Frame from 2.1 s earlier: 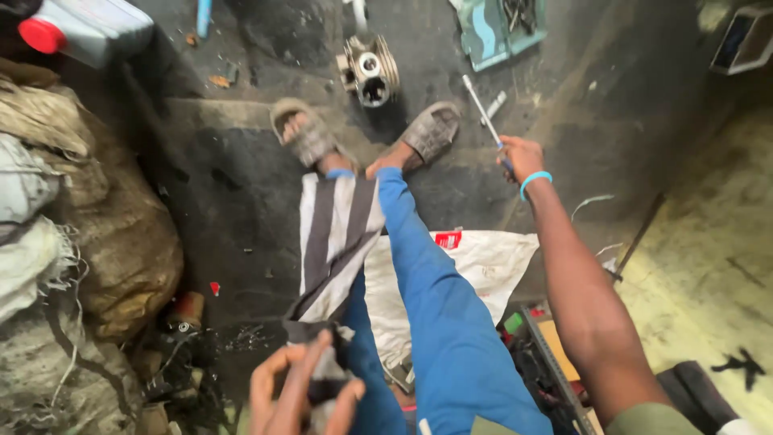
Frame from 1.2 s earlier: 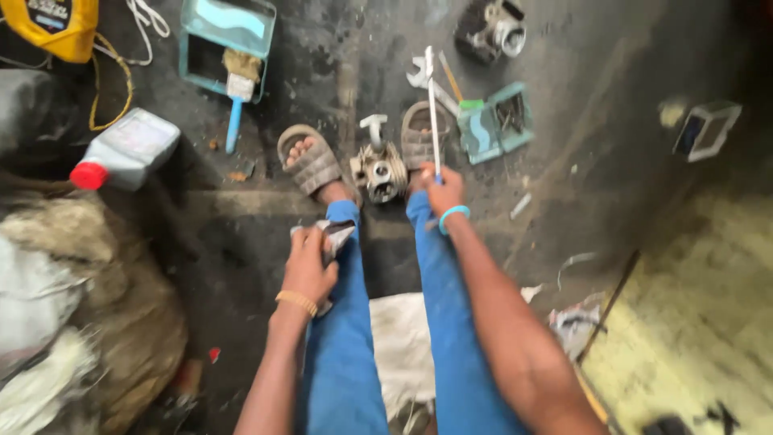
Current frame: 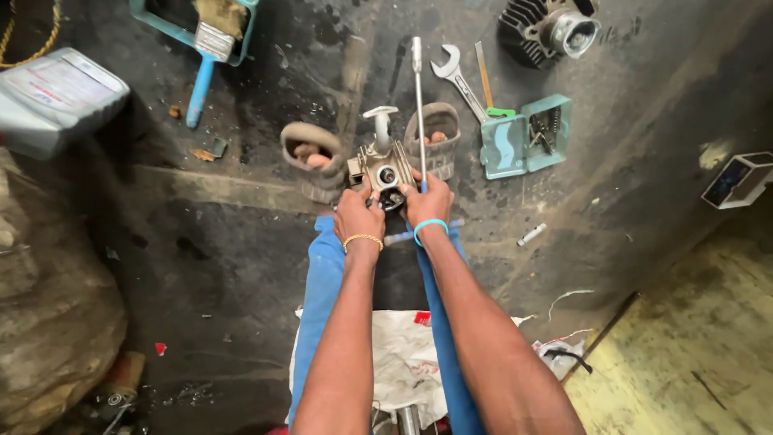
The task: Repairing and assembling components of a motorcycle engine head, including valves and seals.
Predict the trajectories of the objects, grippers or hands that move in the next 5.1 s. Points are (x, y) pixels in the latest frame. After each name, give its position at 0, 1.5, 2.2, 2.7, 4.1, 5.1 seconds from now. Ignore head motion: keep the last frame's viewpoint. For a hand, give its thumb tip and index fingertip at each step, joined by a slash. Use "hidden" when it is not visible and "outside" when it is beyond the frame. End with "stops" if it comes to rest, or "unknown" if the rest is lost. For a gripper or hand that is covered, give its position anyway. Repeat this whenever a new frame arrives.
striped grey and white rag: hidden (341, 212) outside hidden hidden (417, 434)
blue-handled T socket wrench: (422, 139) (461, 161) outside outside hidden outside
silver engine head with intake pipe: (383, 169) (365, 157) stops
left hand: (376, 196)/(370, 181) (337, 212)/(330, 220) unknown
right hand: (403, 189)/(416, 174) (453, 205)/(450, 207) outside outside outside outside

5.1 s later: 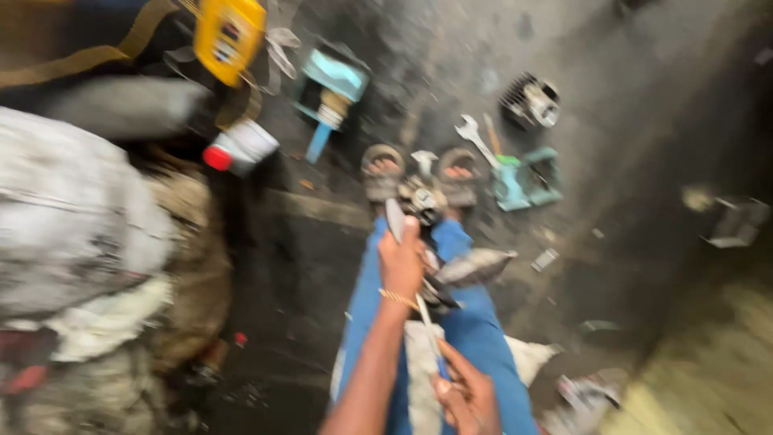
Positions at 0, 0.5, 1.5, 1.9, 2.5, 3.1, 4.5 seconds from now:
striped grey and white rag: (453, 268) (458, 245) (455, 212) (458, 211) (459, 211) (455, 216) (444, 221)
blue-handled T socket wrench: (423, 308) (446, 265) (453, 228) (452, 227) (452, 226) (467, 243) (444, 251)
silver engine head with intake pipe: (422, 199) (422, 199) (422, 199) (422, 199) (422, 199) (422, 199) (431, 184)
left hand: (413, 222)/(420, 246) (444, 211)/(447, 220) (437, 202)/(423, 210) (439, 202)/(426, 210) (442, 201)/(432, 202) (436, 203)/(435, 205) (428, 204)/(430, 212)
right hand: (443, 391)/(444, 352) (439, 287)/(443, 280) (456, 240)/(452, 235) (456, 240)/(452, 235) (454, 239)/(451, 234) (450, 186)/(453, 176) (433, 160)/(436, 158)

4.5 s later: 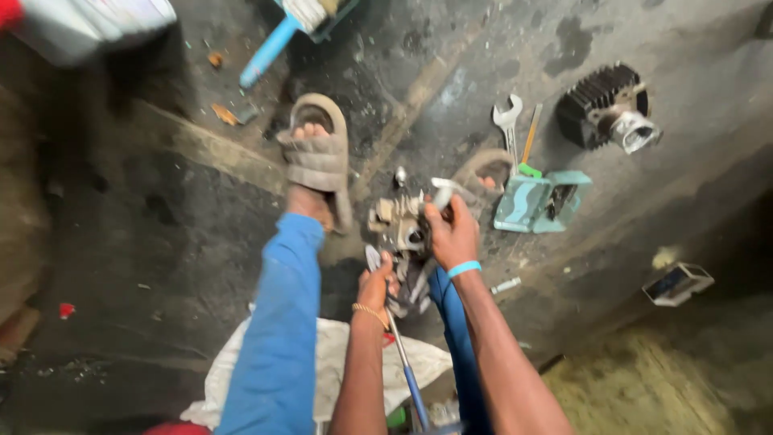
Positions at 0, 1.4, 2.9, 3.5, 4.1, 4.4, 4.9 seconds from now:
striped grey and white rag: (408, 288) (399, 259) (399, 248) (400, 246) (379, 254) (368, 274) (330, 218)
blue-handled T socket wrench: (399, 342) (400, 306) (402, 295) (403, 294) (388, 310) (354, 351) (334, 313)
silver engine head with intake pipe: (405, 224) (405, 212) (398, 196) (398, 195) (394, 194) (376, 216) (370, 215)
left hand: (390, 251)/(390, 263) (384, 223)/(384, 234) (385, 220)/(384, 232) (385, 219)/(384, 232) (368, 233)/(358, 228) (360, 247)/(340, 236) (350, 227)/(322, 233)
right hand: (430, 206)/(435, 201) (423, 197)/(426, 181) (413, 181)/(414, 163) (412, 184)/(414, 167) (434, 195)/(437, 172) (395, 278)/(397, 265) (358, 241)/(373, 225)

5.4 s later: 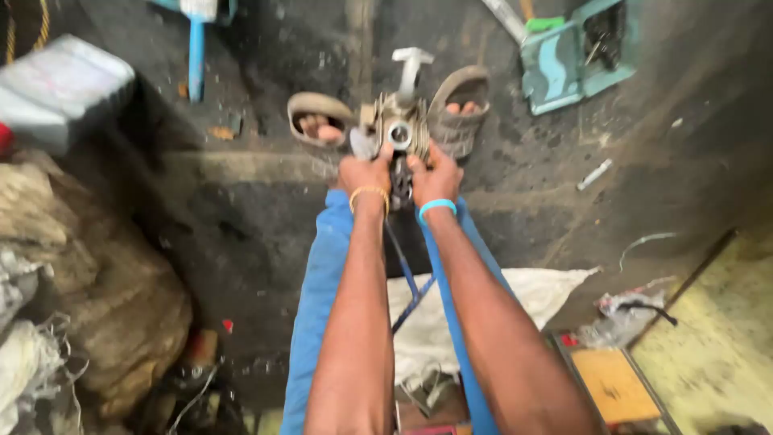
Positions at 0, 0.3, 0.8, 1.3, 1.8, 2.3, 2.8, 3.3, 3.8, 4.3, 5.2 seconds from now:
striped grey and white rag: (396, 181) (392, 186) (394, 181) (389, 183) (383, 179) (386, 183) (359, 167) (357, 144) (345, 99) (470, 174) (471, 162)
blue-handled T socket wrench: (396, 248) (391, 247) (388, 248) (378, 246) (371, 254) (377, 248) (365, 243) (358, 213) (380, 191) (473, 221) (474, 194)
silver engine head with intake pipe: (397, 128) (396, 135) (401, 132) (398, 135) (392, 131) (395, 134) (398, 152) stops
left hand: (390, 147)/(371, 161) (385, 152)/(369, 163) (389, 146)/(369, 161) (387, 150)/(365, 162) (382, 148)/(367, 160) (380, 145)/(376, 152) (349, 138)/(347, 142) (325, 131)/(315, 142) (326, 95)/(337, 102) (447, 163)/(427, 166) (453, 151)/(447, 155)
right hand: (410, 163)/(424, 143) (406, 169)/(427, 150) (410, 164)/(424, 150) (412, 165)/(428, 148) (406, 163)/(423, 144) (409, 170)/(420, 153) (393, 347)/(395, 253) (401, 280)/(375, 233) (430, 263)/(433, 244) (492, 285)/(499, 267) (477, 241)/(480, 223)

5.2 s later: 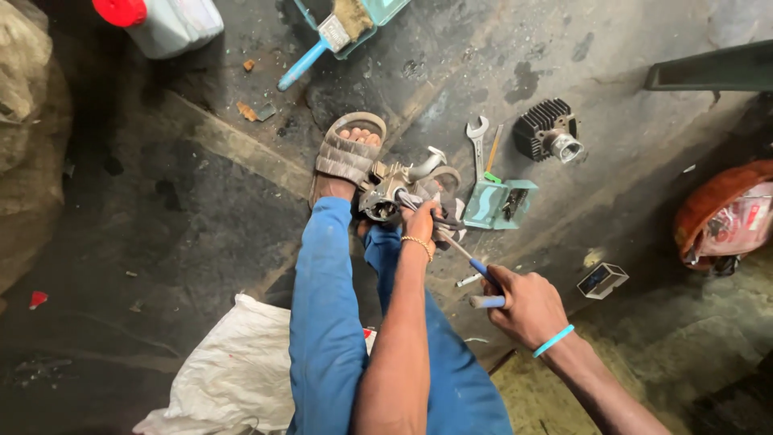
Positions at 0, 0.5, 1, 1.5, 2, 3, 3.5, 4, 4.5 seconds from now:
left hand: (434, 200)/(423, 199) (444, 202)/(438, 202) (446, 198)/(445, 201) (445, 196)/(444, 200) (438, 200)/(436, 202) (434, 198)/(429, 198) (431, 206)/(431, 205) stops
right hand: (487, 293)/(490, 279) (493, 299)/(497, 286) (499, 287)/(499, 272) (493, 280)/(504, 271) (489, 287)/(499, 275) (467, 286)/(489, 276) (475, 285)/(480, 283) (481, 286)/(491, 295) (463, 288)/(484, 283)

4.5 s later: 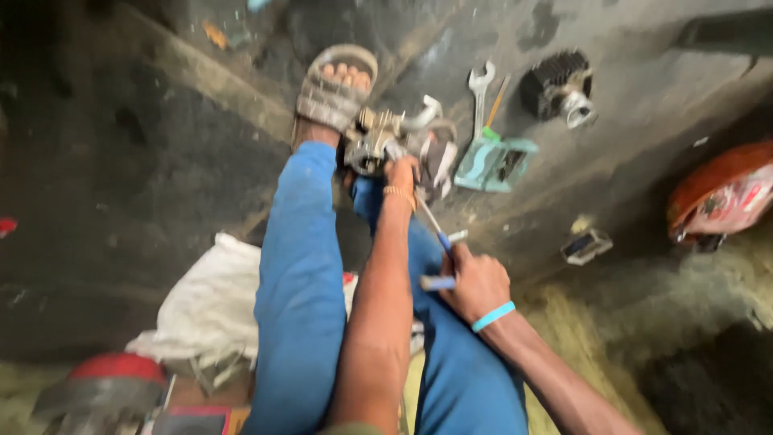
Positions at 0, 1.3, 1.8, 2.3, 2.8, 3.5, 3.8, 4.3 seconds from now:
striped grey and white rag: (432, 167) (426, 169) (422, 163) (423, 161) (418, 162) (414, 163) (399, 182) (439, 213)
blue-handled T socket wrench: (429, 215) (418, 218) (422, 216) (427, 213) (428, 220) (409, 218) (398, 266) (402, 282)
left hand: (414, 159)/(412, 163) (408, 152)/(408, 157) (406, 152)/(411, 156) (413, 151)/(414, 155) (418, 153)/(415, 156) (402, 147)/(398, 148) (390, 163)/(382, 163) (441, 192)/(433, 187)
right hand: (432, 267)/(455, 263) (428, 262)/(433, 263) (432, 263)/(440, 263) (444, 265)/(451, 266) (442, 274)/(448, 265) (437, 285)/(439, 252) (443, 138)/(446, 129) (432, 67)/(438, 64)

